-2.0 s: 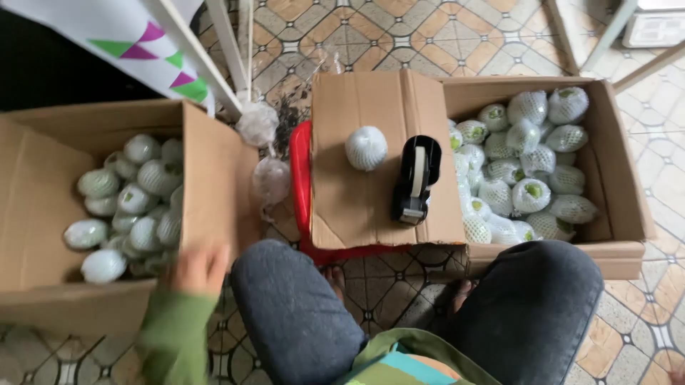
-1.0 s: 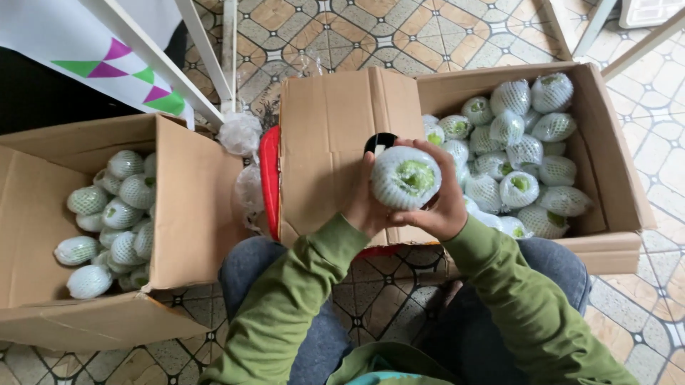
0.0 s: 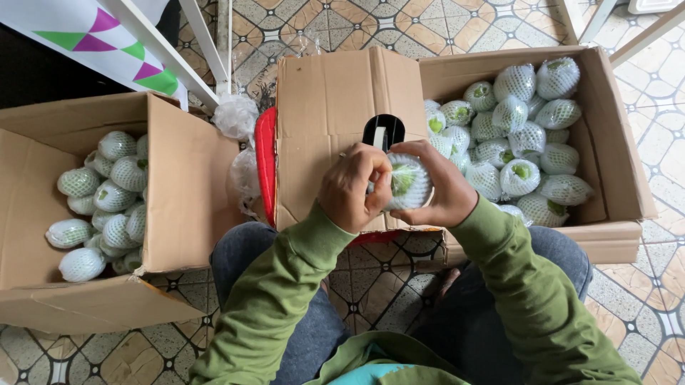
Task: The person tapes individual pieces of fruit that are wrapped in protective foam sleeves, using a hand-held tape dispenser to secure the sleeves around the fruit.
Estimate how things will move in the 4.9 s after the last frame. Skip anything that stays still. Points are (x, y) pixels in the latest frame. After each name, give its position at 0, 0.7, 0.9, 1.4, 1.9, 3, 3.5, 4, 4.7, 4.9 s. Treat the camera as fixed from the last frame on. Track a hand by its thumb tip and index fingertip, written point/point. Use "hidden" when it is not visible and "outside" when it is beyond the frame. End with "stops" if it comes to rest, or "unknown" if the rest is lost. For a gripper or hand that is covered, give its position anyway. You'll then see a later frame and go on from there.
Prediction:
green fruit in white foam sleeve: (404, 182) (403, 185) (402, 179) (389, 196) (399, 181) (401, 182) (404, 176) (402, 179) (402, 175) (396, 181)
left hand: (385, 171)/(382, 176) (386, 195)/(381, 192) (377, 177)/(371, 180) (372, 173)/(369, 170) (380, 174)/(373, 180) (379, 179)/(378, 182) (370, 169)/(368, 172) (383, 177)/(386, 178) (373, 175)/(379, 146) (369, 166)/(375, 159)
right hand: (390, 214)/(394, 144) (390, 215)/(393, 149) (390, 210)/(396, 146) (383, 226)/(379, 164) (389, 212)/(394, 147) (386, 210)/(395, 148) (391, 206)/(404, 141) (386, 208)/(398, 143) (407, 199)/(400, 138) (398, 208)/(398, 146)

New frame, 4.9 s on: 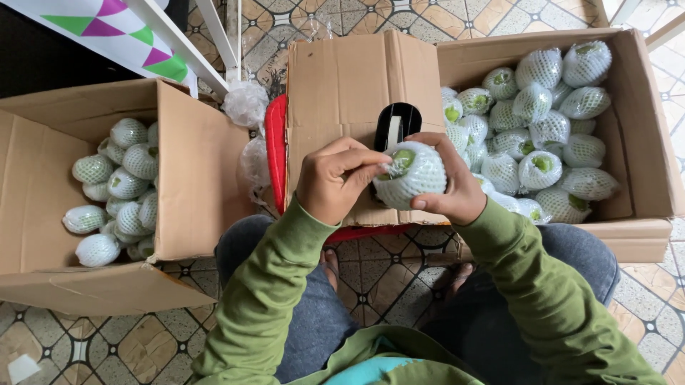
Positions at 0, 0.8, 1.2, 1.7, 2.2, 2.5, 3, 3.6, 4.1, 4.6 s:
green fruit in white foam sleeve: (411, 175) (400, 182) (396, 176) (397, 175) (406, 167) (403, 194) (403, 182) (408, 173) (415, 170) (383, 116)
left hand: (383, 159)/(389, 152) (367, 142)/(373, 139) (357, 135)/(359, 129) (373, 141)/(375, 139) (379, 146)/(383, 143) (393, 160)/(398, 155) (389, 160)/(393, 154) (387, 151)/(386, 148) (392, 162)/(395, 152) (366, 125)/(369, 110)
right hand: (412, 204)/(413, 137) (443, 195)/(400, 141) (416, 203)/(413, 141) (427, 186)/(411, 149) (453, 152)/(437, 134) (433, 156)/(378, 189) (450, 158)/(390, 159) (431, 175)/(418, 133) (434, 176)/(435, 130) (444, 143)/(436, 140)

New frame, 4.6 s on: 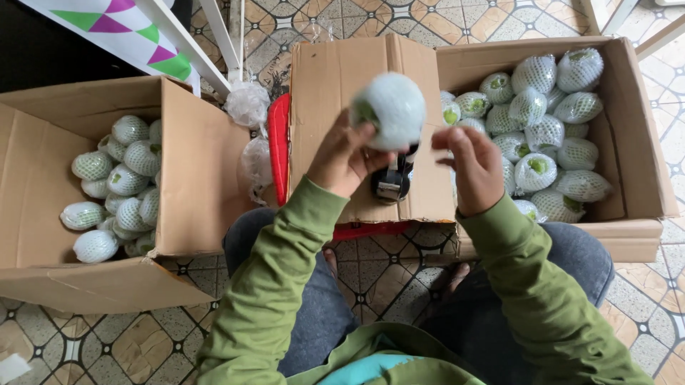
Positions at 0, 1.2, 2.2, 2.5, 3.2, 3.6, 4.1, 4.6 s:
green fruit in white foam sleeve: (387, 111) (382, 90) (404, 110) (405, 112) (398, 116) (399, 123) (403, 117) (385, 108)
left hand: (371, 119)/(374, 106) (379, 102)/(356, 90) (404, 123)/(391, 81) (415, 128)/(391, 81) (387, 111)/(387, 94) (382, 107)/(400, 113) (391, 116)/(376, 88) (365, 107)/(366, 89)
right hand: (446, 139)/(437, 138) (382, 217)/(382, 223) (421, 123)/(448, 148) (421, 124)/(447, 150) (417, 134)/(431, 155) (424, 144)/(431, 146) (430, 123)/(433, 92) (427, 134)/(434, 125)

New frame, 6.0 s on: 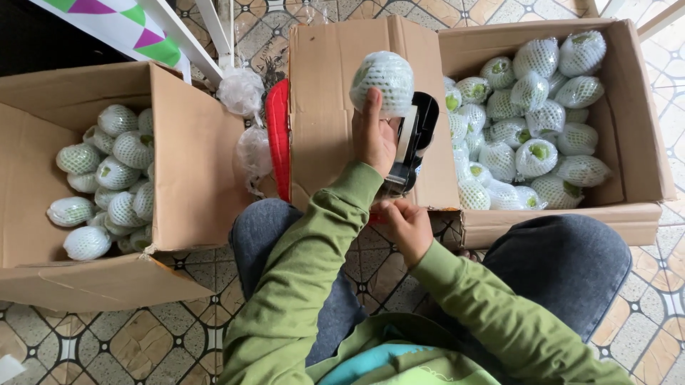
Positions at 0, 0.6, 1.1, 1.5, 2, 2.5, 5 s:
green fruit in white foam sleeve: (382, 84) (401, 87) (414, 99) (409, 104) (395, 101) (417, 110) (67, 178)
left hand: (372, 89)/(369, 76) (400, 98)/(391, 67) (420, 118)/(403, 81) (410, 111)/(400, 82) (363, 94)/(395, 78) (429, 136)/(406, 89) (87, 87)/(128, 94)
right hand: (378, 205)/(370, 214) (447, 145)/(436, 175) (435, 105)/(437, 151) (422, 110)/(429, 152) (414, 131)/(425, 146) (452, 115)/(445, 78) unknown

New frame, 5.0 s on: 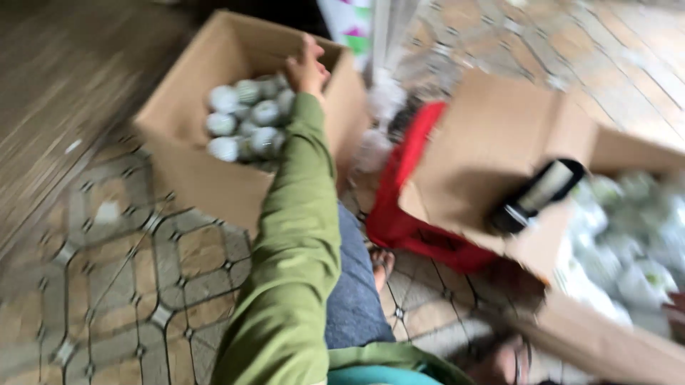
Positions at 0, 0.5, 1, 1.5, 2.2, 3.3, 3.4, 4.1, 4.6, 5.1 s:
green fruit in white foam sleeve: (645, 284) (645, 284) (645, 284) (673, 277) (675, 209) (639, 219) (641, 218) (639, 210) (629, 209) outside
left hand: (307, 37)/(323, 55) (519, 198)/(533, 174) (463, 245)/(468, 230) (446, 177)/(441, 167) (647, 218)/(625, 186) (614, 187)/(614, 186) (616, 180)/(627, 178) (596, 212)/(601, 203) (585, 213)/(583, 204) (571, 202)/(577, 187)

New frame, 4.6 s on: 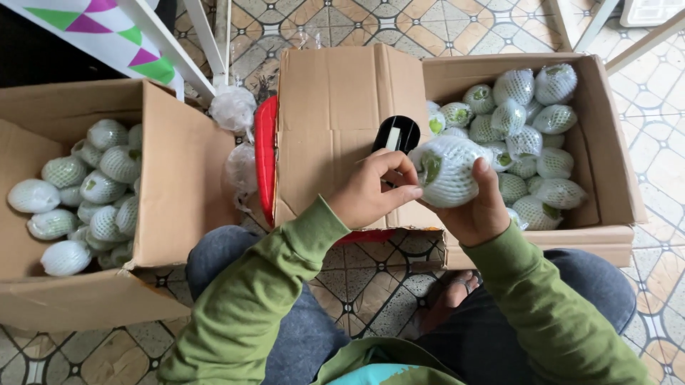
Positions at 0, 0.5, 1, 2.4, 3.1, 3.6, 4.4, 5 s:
green fruit in white foam sleeve: (449, 171) (491, 118) (480, 131) (486, 136) (483, 135) (485, 136) (482, 136) (435, 155)
left hand: (420, 188)/(416, 179) (403, 185)/(403, 166) (366, 184)/(360, 179) (372, 183)/(338, 196) (373, 182)/(339, 194) (373, 181)/(340, 194) (378, 181)/(353, 189) (402, 165)/(391, 133)
right hand: (485, 155)/(439, 141) (473, 111)/(506, 99) (458, 130)/(500, 113) (471, 139)/(507, 114) (468, 142)/(504, 111) (469, 142)/(506, 111) (460, 137)/(496, 108) (462, 133)/(417, 132)

